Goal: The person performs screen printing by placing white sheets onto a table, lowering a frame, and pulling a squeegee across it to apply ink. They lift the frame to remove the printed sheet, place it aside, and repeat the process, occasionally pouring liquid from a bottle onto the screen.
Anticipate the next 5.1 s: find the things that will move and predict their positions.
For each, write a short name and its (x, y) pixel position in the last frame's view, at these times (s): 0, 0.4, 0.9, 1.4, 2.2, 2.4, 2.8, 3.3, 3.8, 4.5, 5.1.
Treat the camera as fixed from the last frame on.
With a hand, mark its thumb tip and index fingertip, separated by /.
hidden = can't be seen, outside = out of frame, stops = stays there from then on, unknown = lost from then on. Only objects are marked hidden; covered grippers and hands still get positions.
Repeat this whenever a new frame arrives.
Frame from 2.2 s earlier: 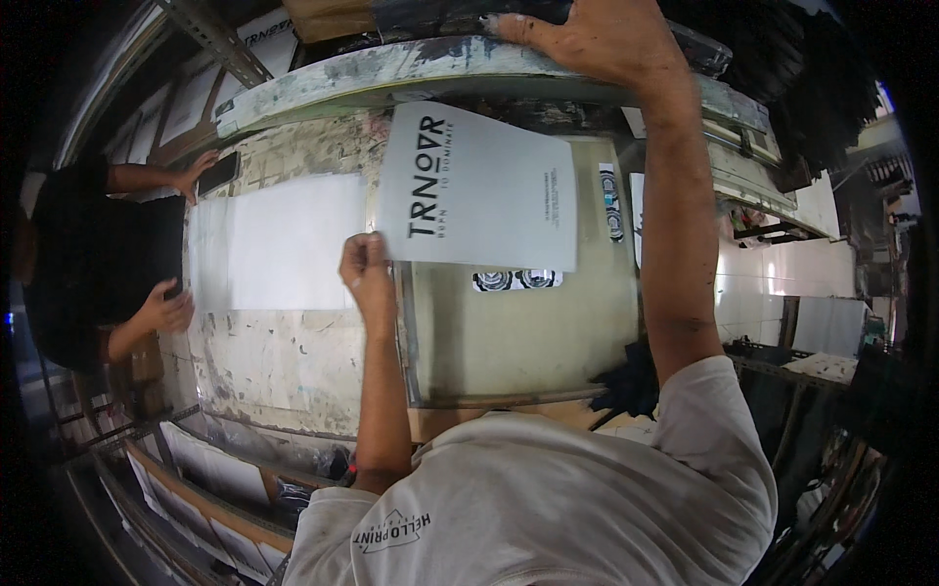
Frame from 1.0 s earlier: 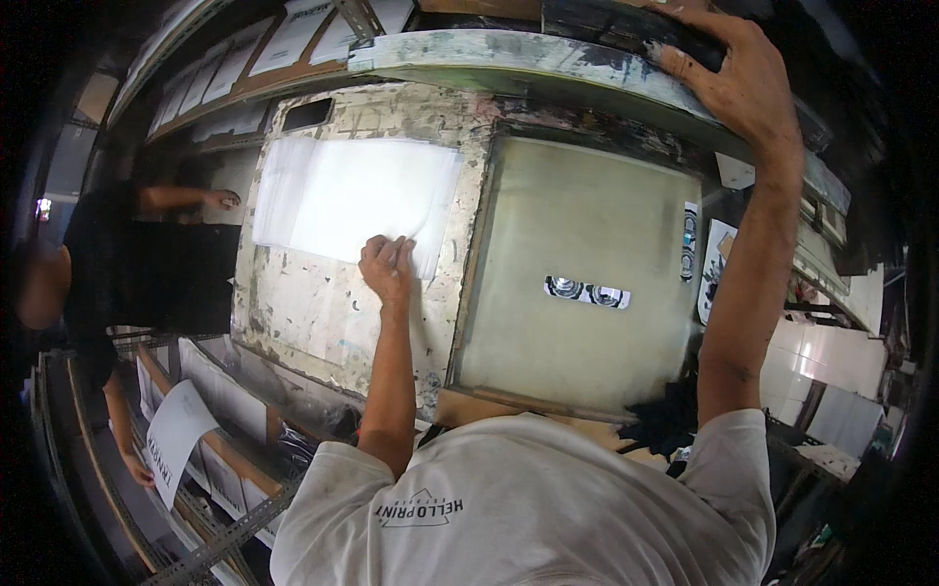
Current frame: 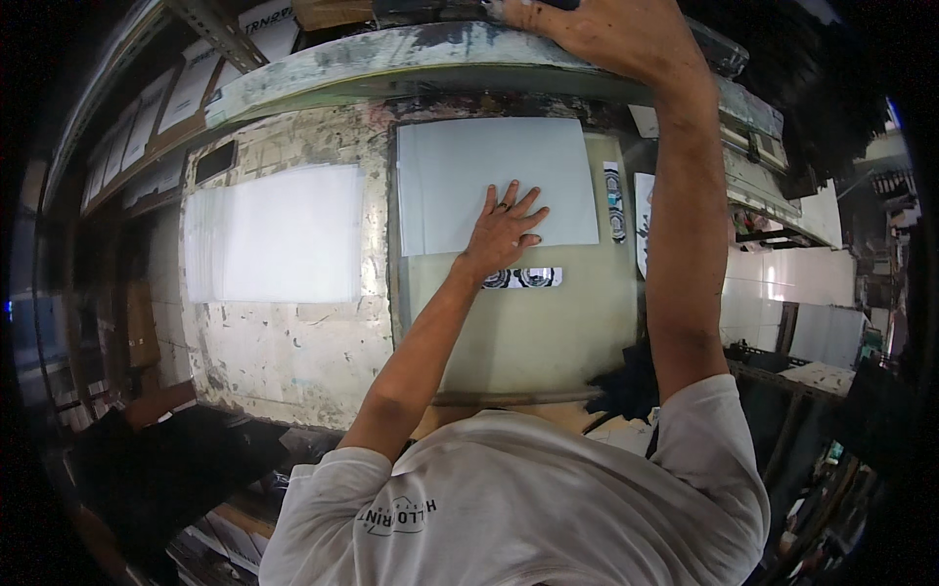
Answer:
paint-stained screen printing frame: (491, 62) (499, 58) (490, 72) (485, 198) (487, 193) (485, 191) (485, 193) (477, 150) (493, 65) (451, 51) (447, 51)
black ink-covered squeegee: (550, 7) (559, 14) (571, 22) (534, 245) (519, 108) (518, 97) (532, 200) (561, 132) (560, 9) outside outside
white sheet: (496, 183) (514, 199) (514, 202) hidden hidden hidden hidden (502, 238) (517, 202) (337, 222) (337, 222)
left hand: (537, 241)/(545, 212) (555, 262)/(564, 233) (545, 250)/(541, 208) (392, 309)/(344, 276) (406, 324)/(358, 293) (405, 322)/(356, 293) (386, 314)/(342, 288) (329, 225)/(293, 215) (430, 257)/(424, 256) (255, 305)/(248, 307) (325, 269)/(320, 270)
right hand: (504, 13)/outside (507, 8)/outside (514, 27)/outside (524, 254)/(512, 214) (513, 120)/(499, 85) (512, 103)/(495, 78) (527, 203)/(496, 176) (531, 171)/(522, 82) (523, 28)/outside (551, 25)/outside (552, 20)/outside

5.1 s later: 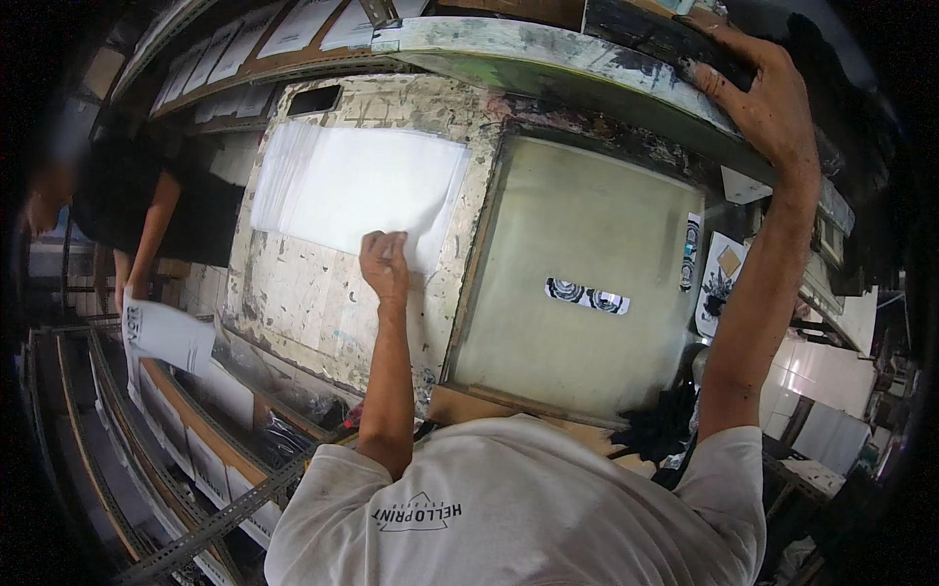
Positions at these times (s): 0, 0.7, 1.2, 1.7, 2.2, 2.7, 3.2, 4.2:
paint-stained screen printing frame: (594, 70) (630, 86) (655, 96) (644, 95) (614, 154) (580, 214) (573, 214) (594, 208)
black ink-covered squeegee: (675, 44) (701, 57) (715, 79) (710, 72) (684, 137) (603, 293) (617, 170) (620, 293)
white sheet: (374, 195) (530, 207) (603, 221) (601, 224) (614, 239) hidden hidden hidden
left hand: (402, 236)/(396, 235) (565, 259)/(567, 227) (632, 282)/(642, 252) (635, 292)/(642, 260) (507, 207)/(447, 157) (467, 303)/(425, 261) (465, 310)/(427, 269) (443, 268)/(398, 233)
right hand: (693, 76)/(716, 37) (681, 70)/(702, 35) (680, 64)/(697, 40) (675, 68)/(693, 40) (658, 162)/(670, 104) (589, 298)/(584, 254) (609, 184)/(602, 140) (604, 303)/(605, 253)

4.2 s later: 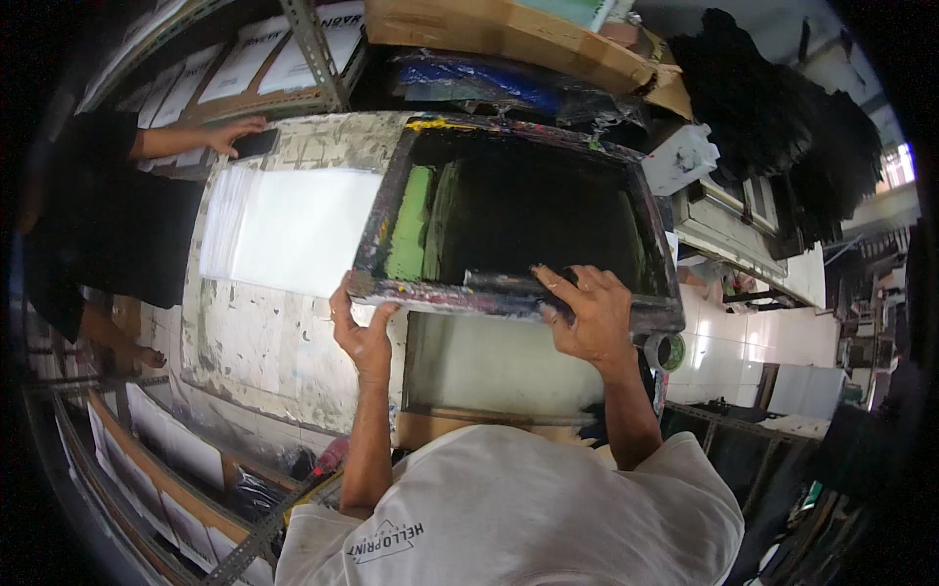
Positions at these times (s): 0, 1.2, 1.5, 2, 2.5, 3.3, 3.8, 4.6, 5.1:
paint-stained screen printing frame: (521, 217) (571, 117) (522, 97) (515, 92) (518, 92) (554, 101) (547, 101) (510, 228) (504, 225)
black ink-covered squeegee: (558, 290) (616, 77) (578, 55) (587, 56) (586, 56) (615, 68) (617, 70) (548, 288) (545, 206)
white sheet: hidden (520, 220) (400, 236) (200, 309) (200, 309) (200, 309) hidden hidden hidden
white sheet: (301, 229) (301, 229) (301, 229) (301, 229) (319, 232) (525, 222) (530, 232) hidden hidden
left hand: (388, 295)/(342, 267) (413, 243)/(413, 244) (295, 282)/(296, 285) (361, 280)/(343, 264) (354, 252)/(349, 249) (553, 276)/(559, 249) (561, 294)/(565, 267) (417, 325)/(369, 289) (422, 334)/(373, 299)
right hand: (544, 303)/(537, 256) (573, 75)/(586, 40) (586, 77)/(602, 45) (595, 82)/(616, 43) (597, 80)/(617, 45) (585, 69)/(597, 42) (585, 71)/(595, 41) (537, 287)/(528, 255) (535, 220)/(528, 180)

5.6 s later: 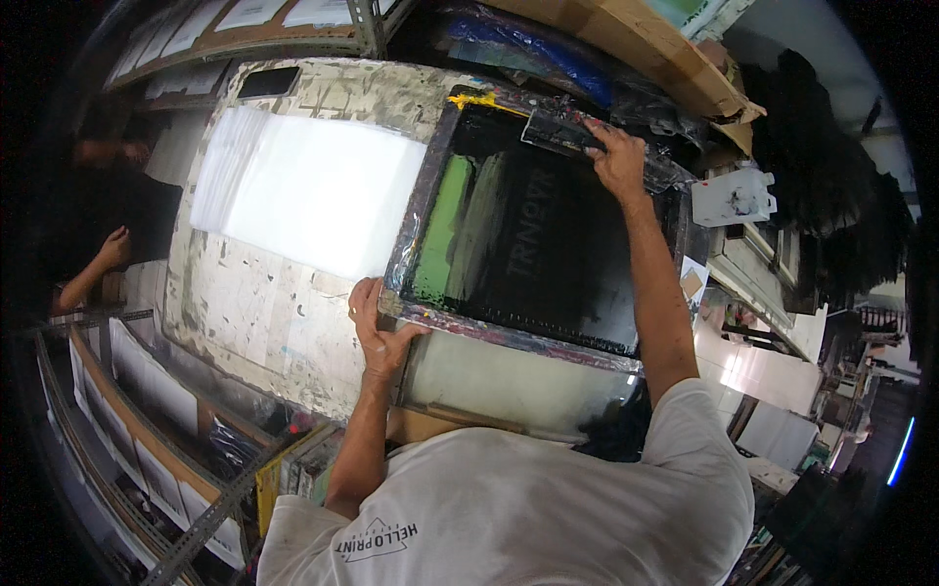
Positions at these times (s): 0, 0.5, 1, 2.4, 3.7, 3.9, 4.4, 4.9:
paint-stained screen printing frame: (543, 223) (561, 238) (632, 198) (628, 143) (625, 143) (632, 151) (662, 158) (658, 153)
black ink-covered squeegee: (602, 146) (591, 307) (696, 199) (722, 146) (719, 137) (723, 143) (737, 143) (731, 138)
white sheet: hidden hidden (601, 297) (321, 339) (71, 460) (71, 460) hidden hidden
white sheet: (329, 195) (329, 195) (329, 195) (329, 195) (333, 204) (426, 219) (556, 222) (567, 241)
left hand: (431, 328)/(381, 281) (422, 306)/(372, 264) (436, 218)/(408, 200) (300, 280)/(286, 276) (383, 225)/(380, 221) (455, 261)/(452, 240) (568, 270)/(580, 245) (580, 298)/(593, 273)
right hand: (590, 151)/(584, 122) (576, 311)/(574, 275) (645, 209)/(673, 147) (675, 141)/(702, 99) (678, 133)/(706, 99) (686, 132)/(713, 94) (700, 129)/(724, 92) (701, 126)/(722, 90)

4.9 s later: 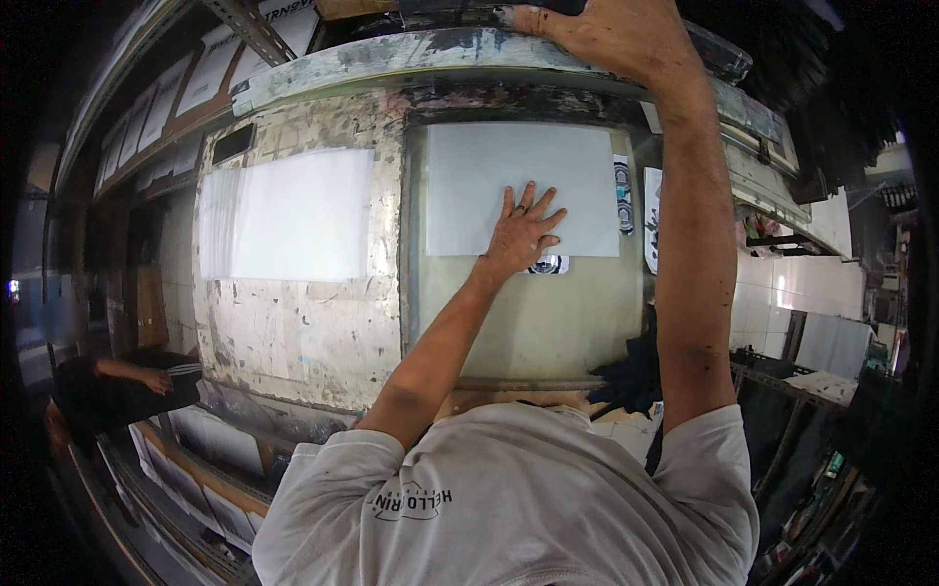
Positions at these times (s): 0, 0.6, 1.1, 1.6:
paint-stained screen printing frame: (499, 64) (488, 95) (491, 183) (494, 180)
black ink-covered squeegee: (565, 13) (563, 43) (535, 191) (524, 99)
left hand: (558, 241)/(564, 213) (500, 211)/(469, 165) (400, 297)/(355, 269) (414, 301)/(365, 276)
right hand: (515, 19)/outside (525, 67)/(536, 22) (530, 193)/(523, 168) (504, 104)/(499, 88)

